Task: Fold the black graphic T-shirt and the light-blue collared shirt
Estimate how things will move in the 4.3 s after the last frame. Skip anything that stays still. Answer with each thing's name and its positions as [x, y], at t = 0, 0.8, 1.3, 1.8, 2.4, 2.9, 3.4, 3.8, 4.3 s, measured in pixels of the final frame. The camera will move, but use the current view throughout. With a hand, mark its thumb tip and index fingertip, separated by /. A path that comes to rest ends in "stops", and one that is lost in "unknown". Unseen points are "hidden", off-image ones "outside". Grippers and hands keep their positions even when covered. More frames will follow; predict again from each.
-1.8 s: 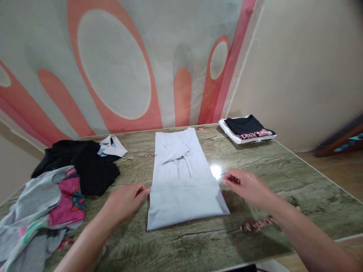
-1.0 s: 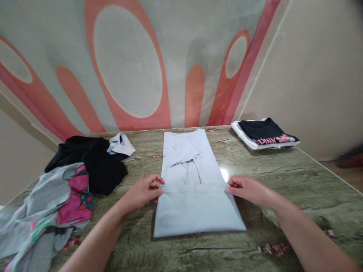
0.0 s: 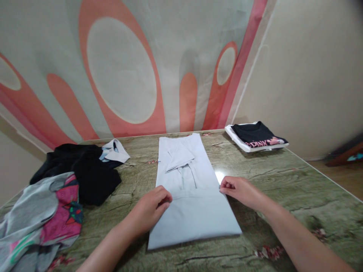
light-blue shirt: [187, 187] [186, 184] [185, 186] [186, 186] [185, 194] [187, 187] [186, 198] [189, 197] [186, 198]
left hand: [168, 204]/[171, 206] [192, 229]/[195, 199] [190, 259]/[192, 214] [147, 243]/[171, 219] [154, 262]/[176, 242] [160, 171]/[163, 160] [146, 214]/[150, 196] [187, 181]/[189, 167] [171, 178]/[171, 165]
right hand: [221, 190]/[224, 192] [204, 208]/[196, 190] [201, 247]/[189, 209] [234, 230]/[214, 206] [241, 218]/[219, 211] [219, 204]/[215, 184] [227, 176]/[218, 173] [205, 169]/[204, 158] [206, 169]/[205, 157]

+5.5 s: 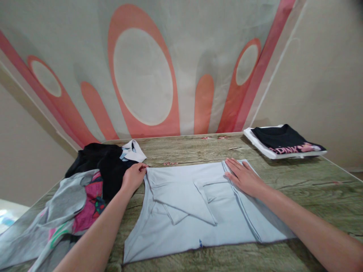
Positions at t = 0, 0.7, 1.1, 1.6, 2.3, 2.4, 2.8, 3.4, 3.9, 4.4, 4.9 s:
light-blue shirt: [199, 206] [199, 205] [199, 206] [199, 205] [198, 205] [199, 205] [198, 204] [199, 205] [218, 198] [228, 204] [225, 201]
left hand: [144, 170]/[147, 169] [151, 173]/[151, 175] [149, 171]/[147, 171] [150, 169]/[147, 167] [148, 171]/[152, 168] [148, 169]/[154, 167] [164, 179]/[163, 171] [169, 185]/[167, 173] [181, 182]/[177, 171] [188, 188]/[186, 175] [172, 174]/[171, 168]

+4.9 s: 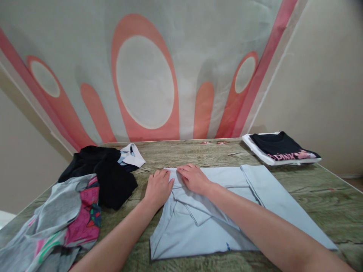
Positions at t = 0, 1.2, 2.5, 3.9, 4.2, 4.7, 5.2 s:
left hand: [173, 179]/[172, 173] [165, 176]/[166, 176] [165, 176]/[166, 170] [166, 176]/[166, 173] [166, 175]/[167, 173] [165, 175]/[166, 172] [163, 174]/[164, 170]
right hand: [183, 177]/[176, 173] [177, 182]/[178, 184] [176, 184]/[173, 175] [179, 190]/[173, 194] [176, 195]/[174, 192] [179, 198]/[180, 198] [180, 200]/[181, 200]

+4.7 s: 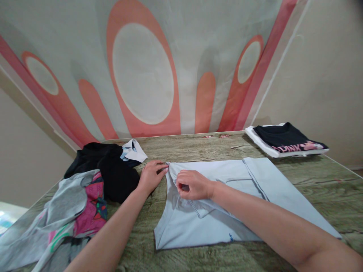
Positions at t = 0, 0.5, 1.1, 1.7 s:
left hand: [166, 170]/[168, 167] [165, 168]/[166, 165] [175, 177]/[179, 169] [171, 173]/[172, 166]
right hand: [181, 191]/[182, 192] [182, 193]/[183, 194] [182, 172]/[178, 171] [182, 176]/[179, 169]

